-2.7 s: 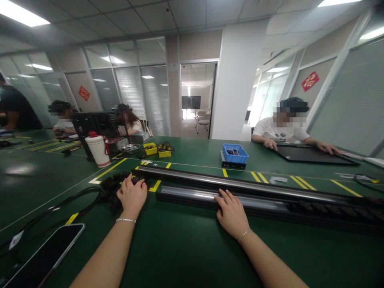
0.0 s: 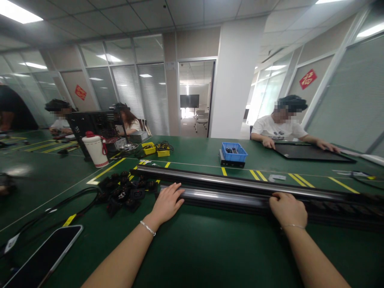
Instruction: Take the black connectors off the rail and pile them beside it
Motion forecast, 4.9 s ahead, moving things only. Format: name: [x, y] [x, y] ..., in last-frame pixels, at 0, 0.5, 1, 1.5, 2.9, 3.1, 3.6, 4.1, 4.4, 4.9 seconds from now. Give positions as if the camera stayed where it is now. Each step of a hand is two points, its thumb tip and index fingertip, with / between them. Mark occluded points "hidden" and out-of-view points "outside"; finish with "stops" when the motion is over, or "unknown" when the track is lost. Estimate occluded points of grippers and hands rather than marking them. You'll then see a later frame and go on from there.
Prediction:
black connector with white marking: [276, 198] [262, 197] [255, 197] [253, 197] [248, 197] [240, 197] [237, 197] [233, 196] [229, 196] [223, 196]
right hand: [275, 198]/[273, 195] [261, 197]/[261, 193] [254, 197]/[255, 193] [252, 196]/[253, 192] [253, 195]/[248, 191] [249, 197]/[243, 192] [247, 198]/[239, 193] [244, 199]/[238, 195] [241, 202]/[233, 196] [236, 205]/[227, 195]

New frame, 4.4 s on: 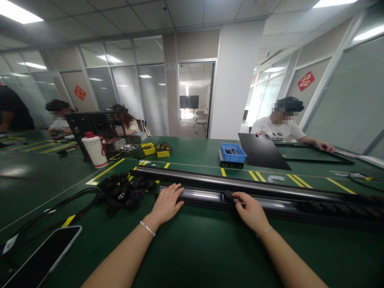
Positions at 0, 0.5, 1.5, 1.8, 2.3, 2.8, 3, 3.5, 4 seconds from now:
black connector with white marking: [227, 196] [222, 196] [217, 195] [214, 194] [212, 193] [207, 194] [206, 193] [204, 192] [200, 193]
right hand: [239, 202]/[231, 196] [234, 205]/[226, 196] [225, 206]/[220, 192] [219, 209]/[217, 192] [216, 209]/[216, 194] [210, 211]/[211, 193] [210, 209]/[210, 193] [210, 210]/[208, 195] [209, 212]/[202, 197]

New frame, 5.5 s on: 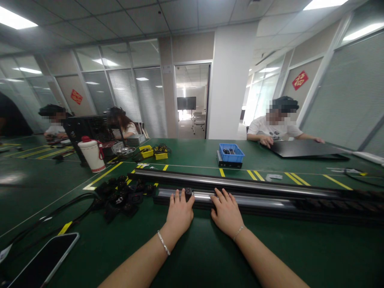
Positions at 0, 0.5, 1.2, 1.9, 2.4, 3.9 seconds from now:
black connector with white marking: [188, 193] [184, 191] [178, 190] [172, 191] [167, 190] [152, 189]
left hand: [190, 209]/[193, 196] [189, 208]/[190, 193] [185, 209]/[184, 193] [180, 199]/[179, 193] [173, 192]/[173, 194] [156, 189]/[157, 192]

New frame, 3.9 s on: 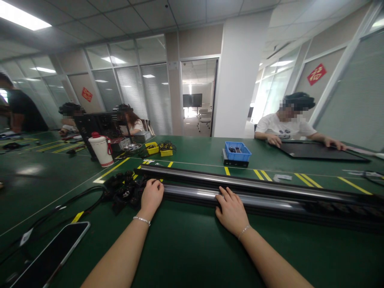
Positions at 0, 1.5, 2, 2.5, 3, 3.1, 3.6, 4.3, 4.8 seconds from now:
black connector with white marking: [157, 184] [142, 182] stops
black connector with white marking: hidden [308, 203] [298, 201] [292, 198] [283, 198] [279, 198] [267, 197] [257, 196] [249, 196]
left hand: [161, 184]/[162, 187] [189, 200]/[192, 191] [189, 201]/[192, 191] unknown
right hand: [219, 206]/[216, 198] [303, 198]/[311, 194] [298, 198]/[295, 198] [291, 197]/[286, 198] [281, 196]/[277, 197] [279, 195]/[274, 196] [267, 194]/[263, 195] [257, 193]/[254, 191] [249, 194]/[246, 190]

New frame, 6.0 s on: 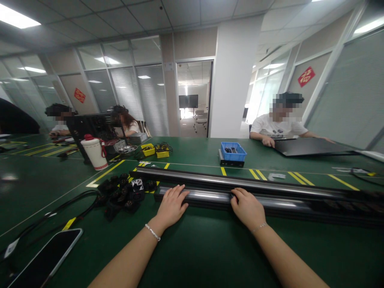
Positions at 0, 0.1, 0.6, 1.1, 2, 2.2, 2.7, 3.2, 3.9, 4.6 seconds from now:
black connector with white marking: [235, 197] [234, 197] [232, 196] [229, 197] [224, 196] [222, 195] [218, 195] [217, 195] [209, 194] [205, 193]
right hand: [236, 197]/[231, 192] [236, 197]/[232, 191] [234, 197]/[229, 191] [231, 197]/[226, 191] [230, 200]/[225, 192] [229, 201]/[223, 191] [228, 203]/[220, 194] [228, 204]/[221, 195] [222, 209]/[214, 198] [218, 213]/[208, 199]

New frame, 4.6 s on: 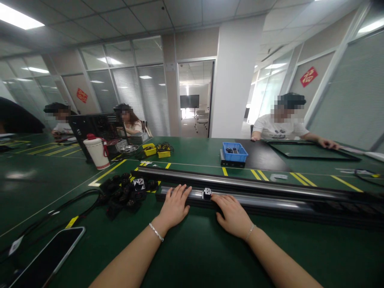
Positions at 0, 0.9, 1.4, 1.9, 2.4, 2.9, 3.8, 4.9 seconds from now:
black connector with white marking: [207, 193] [201, 192] [198, 192] [195, 192] [190, 192] [181, 192] [172, 191] [162, 191]
left hand: [187, 206]/[191, 188] [187, 206]/[200, 192] [191, 206]/[204, 194] [196, 207]/[204, 197] [193, 205]/[197, 196] [187, 206]/[191, 195] [179, 205]/[180, 196] [174, 197]/[170, 198]
right hand: [220, 213]/[210, 199] [215, 216]/[202, 197] [213, 208]/[206, 196] [218, 199]/[218, 190] stops

